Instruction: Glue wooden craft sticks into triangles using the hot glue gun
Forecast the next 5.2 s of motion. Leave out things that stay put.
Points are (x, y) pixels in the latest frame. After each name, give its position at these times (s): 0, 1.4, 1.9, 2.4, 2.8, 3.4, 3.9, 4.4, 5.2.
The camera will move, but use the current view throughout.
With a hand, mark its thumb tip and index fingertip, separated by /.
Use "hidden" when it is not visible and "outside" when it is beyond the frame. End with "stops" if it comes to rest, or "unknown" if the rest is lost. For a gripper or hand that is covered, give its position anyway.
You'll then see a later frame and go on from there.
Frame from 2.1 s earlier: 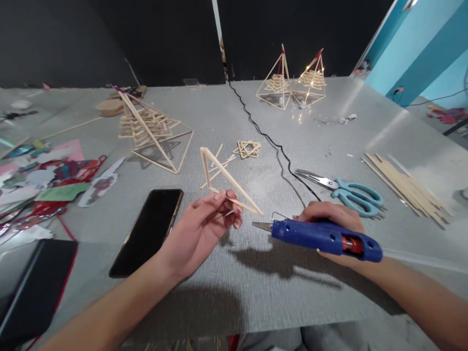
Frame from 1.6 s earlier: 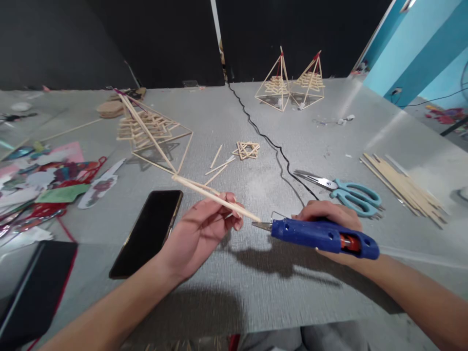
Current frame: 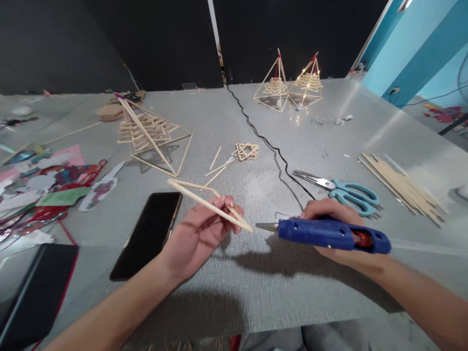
blue hot glue gun: (325, 234) (317, 238) (322, 232) (311, 230) (303, 229) (301, 234) (304, 235) (298, 235) (296, 232)
wooden stick triangle: (214, 202) (217, 202) (207, 215) (206, 232) stops
left hand: (231, 200)/(230, 210) (233, 205)/(230, 215) (233, 205)/(227, 221) (229, 206)/(224, 225) (227, 202)/(224, 218) stops

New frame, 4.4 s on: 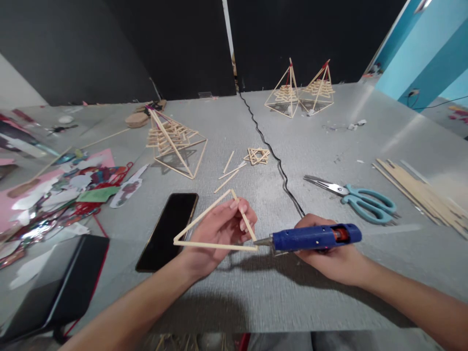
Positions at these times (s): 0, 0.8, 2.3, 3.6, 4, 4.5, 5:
blue hot glue gun: (310, 238) (308, 235) (365, 202) (306, 191) (303, 186) (303, 197) (303, 197)
wooden stick triangle: (222, 227) (222, 228) (257, 201) (266, 225) (266, 225) (264, 225) (252, 228)
left hand: (246, 201)/(240, 218) (245, 201)/(240, 217) (246, 194)/(249, 211) (241, 246)/(246, 231) (245, 241)/(239, 225) (251, 245)/(255, 222) (250, 245)/(256, 223)
right hand: (292, 246)/(297, 245) (292, 243)/(297, 243) (323, 197)/(332, 215) (311, 195)/(303, 185) (307, 198)/(307, 182) (281, 227)/(267, 213) (267, 235)/(247, 215)

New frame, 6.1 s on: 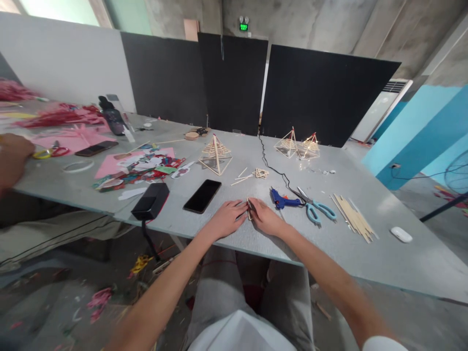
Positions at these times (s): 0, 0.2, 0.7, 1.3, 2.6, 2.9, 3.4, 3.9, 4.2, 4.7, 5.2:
right hand: (252, 211)/(245, 200) (251, 212)/(244, 201) (250, 212)/(243, 201) (259, 218)/(248, 199) (252, 218)/(250, 200) (253, 217)/(252, 199) (252, 218)/(252, 199) (265, 208)/(262, 205) (267, 226)/(267, 226) (264, 223)/(264, 224) (265, 223)/(264, 222)

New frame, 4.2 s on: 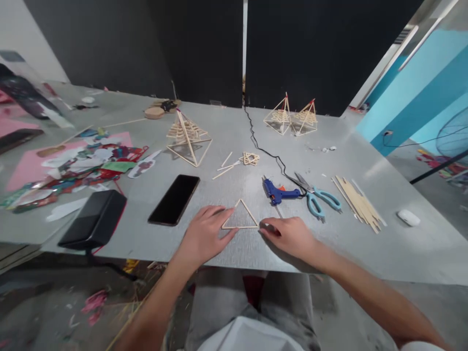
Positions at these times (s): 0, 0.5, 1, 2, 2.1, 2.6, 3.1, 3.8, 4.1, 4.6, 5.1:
wooden stick triangle: (241, 218) (241, 217) (243, 217) (243, 216) (243, 217) (249, 222) (258, 201) (246, 204) stops
left hand: (235, 226)/(235, 210) (236, 224)/(238, 209) (235, 224)/(238, 212) (232, 226)/(241, 206) (233, 227)/(240, 209) (232, 232)/(241, 231) (246, 204)/(254, 202) (247, 206)/(248, 206) (245, 204)/(247, 205) (246, 205)/(248, 203) (246, 204)/(251, 202)
right hand: (263, 230)/(263, 228) (259, 229)/(259, 228) (260, 229)/(259, 227) (264, 227)/(259, 223) (263, 226)/(257, 221) (266, 240)/(259, 235) (267, 216)/(261, 211) (254, 206)/(249, 202) (253, 206)/(249, 202) (252, 207)/(252, 205) (253, 206)/(252, 206)

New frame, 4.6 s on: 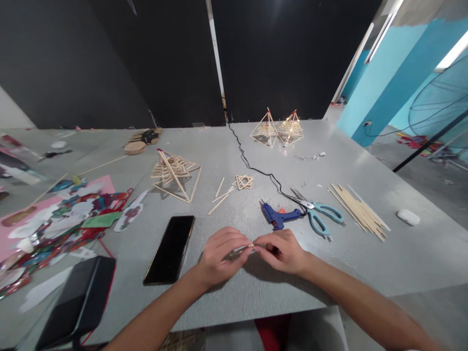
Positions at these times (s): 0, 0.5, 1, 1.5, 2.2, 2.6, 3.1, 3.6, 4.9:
wooden stick triangle: (248, 249) (250, 248) (249, 248) (249, 248) (249, 248) (249, 247) (250, 247) (261, 225) (247, 211)
left hand: (250, 248)/(251, 247) (249, 246)/(255, 245) (249, 245)/(254, 245) (250, 246)/(253, 247) (248, 246)/(254, 246) (251, 247)/(251, 248) (249, 248)/(254, 249) (224, 222)/(240, 224) (226, 216)/(227, 218)
right hand: (256, 248)/(255, 246) (257, 246)/(255, 246) (256, 246)/(255, 245) (256, 248)/(255, 245) (256, 248)/(256, 247) (256, 249)/(255, 247) (256, 250)/(254, 249) (276, 212)/(273, 218) (264, 224)/(263, 227)

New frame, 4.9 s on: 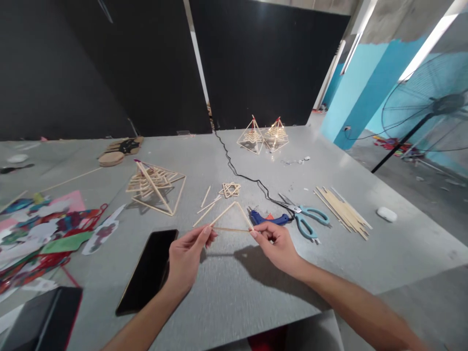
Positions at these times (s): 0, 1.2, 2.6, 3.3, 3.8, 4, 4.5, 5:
wooden stick triangle: (233, 220) (234, 218) (230, 253) (237, 233) (238, 226) stops
long wooden craft stick: (204, 215) (204, 215) (204, 215) (207, 211) (214, 213) (214, 215) (213, 196) hidden
left hand: (210, 228)/(213, 230) (211, 230)/(210, 231) (193, 219)/(194, 217) (199, 218)/(204, 212) (203, 219)/(209, 218) (203, 220)/(207, 217) (207, 206)/(204, 198) (213, 201)/(207, 194)
right hand: (251, 233)/(250, 236) (252, 229)/(253, 235) (245, 259)/(248, 261) (251, 249)/(245, 249) (241, 248)/(240, 236) (238, 253)/(238, 243) (243, 250)/(248, 253) (244, 251)/(249, 254)

